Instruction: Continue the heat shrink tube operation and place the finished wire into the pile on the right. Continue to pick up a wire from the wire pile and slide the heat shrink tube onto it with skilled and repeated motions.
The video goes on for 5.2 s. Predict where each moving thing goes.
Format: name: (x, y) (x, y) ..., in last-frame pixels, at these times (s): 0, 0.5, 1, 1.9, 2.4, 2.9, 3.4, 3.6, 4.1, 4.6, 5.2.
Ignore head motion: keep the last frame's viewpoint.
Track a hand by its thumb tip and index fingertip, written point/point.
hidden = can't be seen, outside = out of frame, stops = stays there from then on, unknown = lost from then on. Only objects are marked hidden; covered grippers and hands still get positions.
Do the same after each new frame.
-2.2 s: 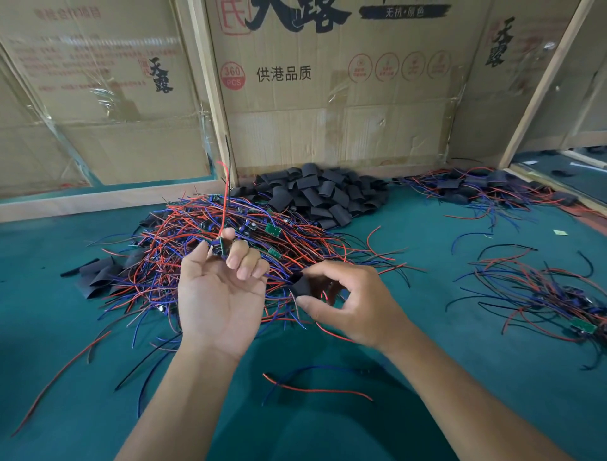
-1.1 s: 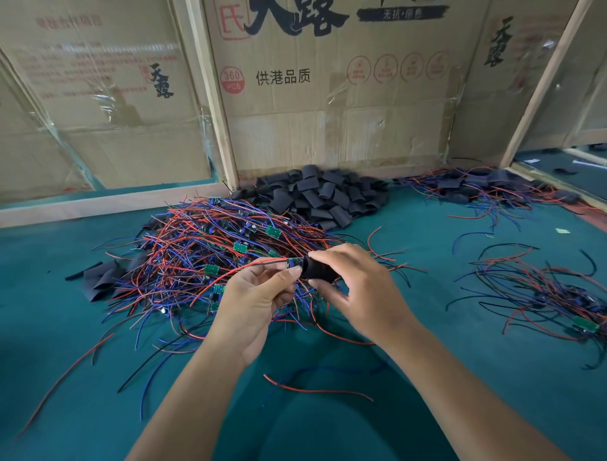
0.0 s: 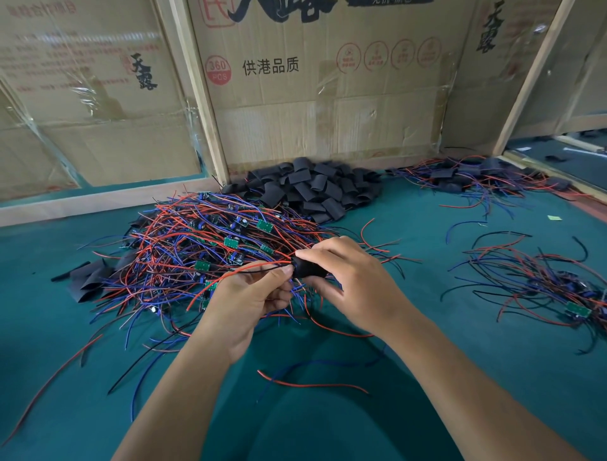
black heat shrink tube: (307, 266) (305, 272) (303, 271) (346, 225) (437, 172) (447, 190) stops
small circuit board with wires: (292, 266) (291, 271) (290, 271) (339, 228) (432, 170) hidden hidden hidden hidden hidden hidden
black heat shrink tube: hidden hidden hidden hidden hidden hidden hidden (376, 192) (375, 193) (307, 261) (314, 263)
left hand: (289, 269)/(289, 276) (286, 273)/(290, 274) (285, 270)/(292, 276) (298, 278)/(287, 295) (310, 283)/(299, 298) (307, 282)/(296, 300) (309, 281)/(296, 301) (312, 282)/(299, 301) (313, 282)/(299, 302) (306, 266)/(301, 261) (248, 251)/(248, 265)
right hand: (308, 277)/(302, 250) (304, 281)/(298, 252) (305, 279)/(296, 257) (349, 234)/(343, 221) (446, 189)/(454, 141) (352, 210)/(363, 196) (362, 213)/(369, 211) (373, 202)/(378, 192) (371, 198)/(380, 190) (326, 245)/(322, 263) (314, 265)/(322, 275)

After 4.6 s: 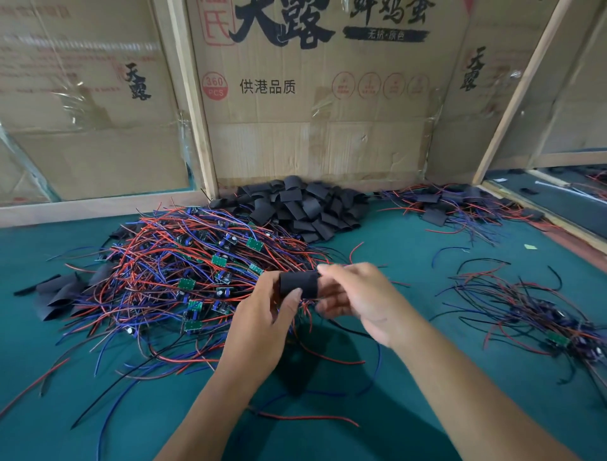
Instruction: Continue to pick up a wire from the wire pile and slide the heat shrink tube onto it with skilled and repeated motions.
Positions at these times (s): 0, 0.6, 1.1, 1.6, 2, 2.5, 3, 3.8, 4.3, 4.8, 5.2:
black heat shrink tube: (299, 284) (306, 286) (307, 324) (308, 323) (321, 291) (333, 279) (325, 287) (305, 287) (304, 284) (310, 280) (309, 283)
small circuit board with wires: (219, 260) (219, 260) (219, 260) (219, 260) (213, 262) (214, 256) (202, 250) (193, 241) (202, 244) stops
left hand: (298, 290)/(293, 284) (238, 271)/(237, 286) (222, 277)/(203, 261) (237, 284)/(222, 252) (218, 265)/(217, 257) (213, 254)/(198, 264) (204, 247)/(189, 258) (179, 238)/(168, 254) (190, 241)/(175, 255) (189, 242)/(174, 255) (203, 245)/(185, 254)
right hand: (319, 268)/(313, 286) (306, 289)/(313, 298) (308, 297)/(320, 299) (288, 331)/(307, 310) (305, 300)/(322, 282) (318, 286)/(331, 270) (312, 298)/(317, 276) (298, 303)/(296, 282) (299, 299)/(295, 277) (304, 294)/(299, 269) (301, 299)/(298, 271)

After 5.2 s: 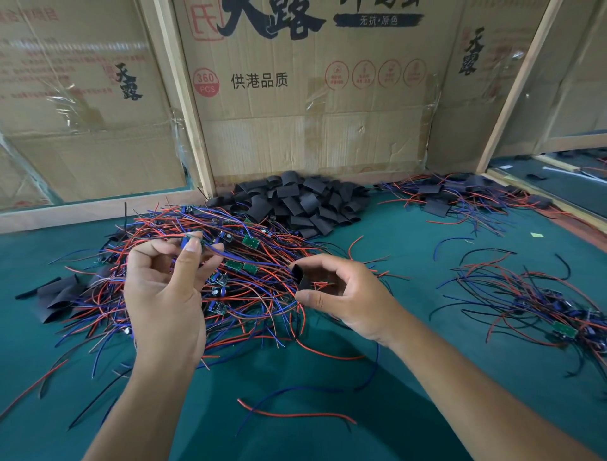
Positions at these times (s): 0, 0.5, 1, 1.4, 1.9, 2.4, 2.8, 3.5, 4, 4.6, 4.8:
black heat shrink tube: (302, 278) (307, 276) (312, 276) (306, 283) (306, 279) (310, 278) (309, 279) (308, 284) (309, 288) (310, 289) (314, 275)
small circuit board with wires: (191, 243) (269, 261) (287, 270) (288, 273) (290, 274) (293, 274) (292, 274) (292, 282) (291, 286) (294, 287) (299, 274)
left hand: (192, 243)/(173, 253) (276, 265)/(274, 249) (283, 276)/(287, 254) (281, 276)/(285, 265) (288, 275)/(289, 266) (285, 277)/(296, 268) (283, 279)/(287, 274) (278, 285)/(288, 282) (278, 293)/(299, 293) (272, 290)/(297, 289) (277, 285)/(290, 263)
right hand: (294, 294)/(291, 267) (294, 288)/(297, 257) (299, 287)/(299, 256) (293, 295)/(291, 265) (292, 290)/(294, 261) (295, 292)/(296, 259) (298, 291)/(298, 258) (298, 297)/(291, 263) (296, 297)/(290, 267) (305, 298)/(296, 277) (312, 283)/(305, 269)

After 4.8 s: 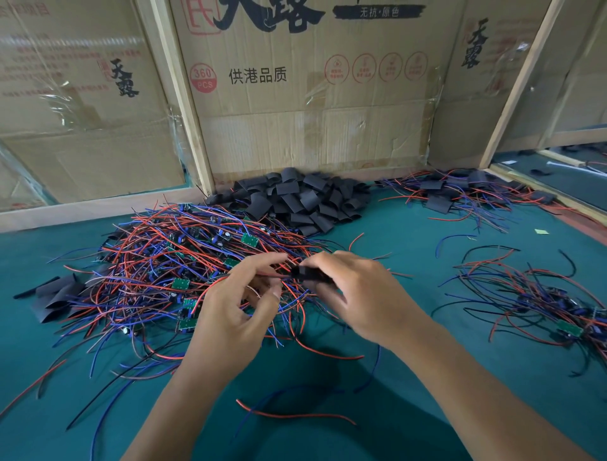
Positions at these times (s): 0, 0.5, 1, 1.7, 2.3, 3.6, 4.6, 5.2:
black heat shrink tube: (313, 274) (422, 160) (430, 189) stops
small circuit board with wires: (298, 273) (416, 161) hidden hidden hidden hidden hidden hidden
black heat shrink tube: hidden hidden hidden (341, 200) (323, 256) (354, 234) (283, 297) (258, 327)
small circuit board with wires: hidden hidden hidden hidden (240, 243) (216, 238) (168, 238) (171, 234)
left hand: (275, 285)/(289, 262) (273, 290)/(282, 266) (274, 292)/(286, 287) (271, 286)/(280, 283) (233, 252)/(236, 242) (240, 242)/(232, 224) (190, 245)/(166, 218) (196, 249)/(167, 216)
right hand: (311, 283)/(305, 268) (428, 165)/(425, 151) (340, 210)/(349, 215) (327, 204)/(334, 213) (314, 265)/(316, 264) (347, 240)/(346, 241) (284, 314)/(279, 289) (262, 342)/(250, 320)

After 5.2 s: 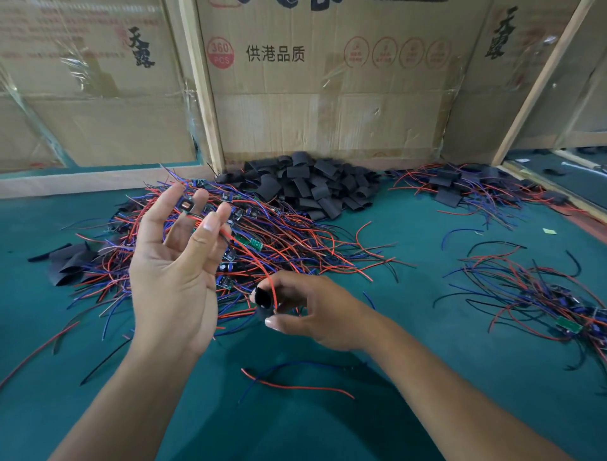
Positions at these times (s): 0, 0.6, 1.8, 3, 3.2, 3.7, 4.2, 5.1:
black heat shrink tube: (265, 302) (262, 300) (271, 288) (270, 292) (277, 277) (285, 257) (288, 257) (300, 249)
small circuit board with wires: (188, 204) (184, 213) (164, 206) (173, 201) (221, 212) (246, 224) (261, 243) (277, 240)
left hand: (212, 220)/(184, 187) (207, 221)/(181, 193) (195, 218)/(160, 191) (233, 237)/(176, 185) (252, 239)/(221, 196) (249, 239)/(261, 215) (263, 249)/(276, 224) (268, 252)/(276, 238)
right hand: (268, 316)/(258, 295) (269, 312)/(260, 287) (275, 304)/(267, 286) (272, 305)/(267, 290) (275, 292)/(270, 277) (285, 273)/(279, 259) (285, 273)/(281, 260) (291, 261)/(291, 234)

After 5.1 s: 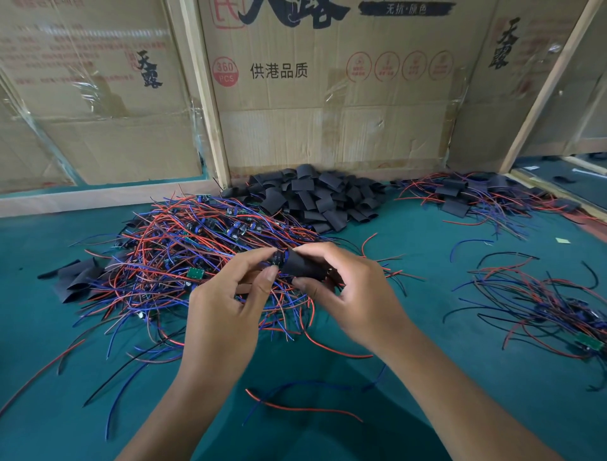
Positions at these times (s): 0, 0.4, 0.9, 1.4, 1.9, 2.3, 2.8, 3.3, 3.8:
black heat shrink tube: (304, 266) (305, 269) (302, 269) (298, 272) (304, 269) (376, 198) (440, 187) (449, 190) (449, 190)
small circuit board with wires: (281, 259) (282, 262) (287, 265) (284, 266) (290, 266) (374, 196) (438, 187) (447, 190) (447, 190)
left hand: (272, 270)/(280, 255) (274, 273)/(276, 261) (272, 271)/(290, 265) (266, 268)/(294, 259) (277, 272)/(293, 261) (308, 300)/(297, 251) (315, 311)/(313, 297) (306, 310)/(306, 303) (300, 303)/(300, 286)
right hand: (295, 278)/(295, 250) (298, 280)/(297, 250) (296, 281)/(296, 249) (293, 284)/(289, 252) (301, 275)/(293, 261) (375, 203)/(373, 202) (443, 196)/(440, 196) (337, 209)/(347, 222) (317, 211)/(320, 203)

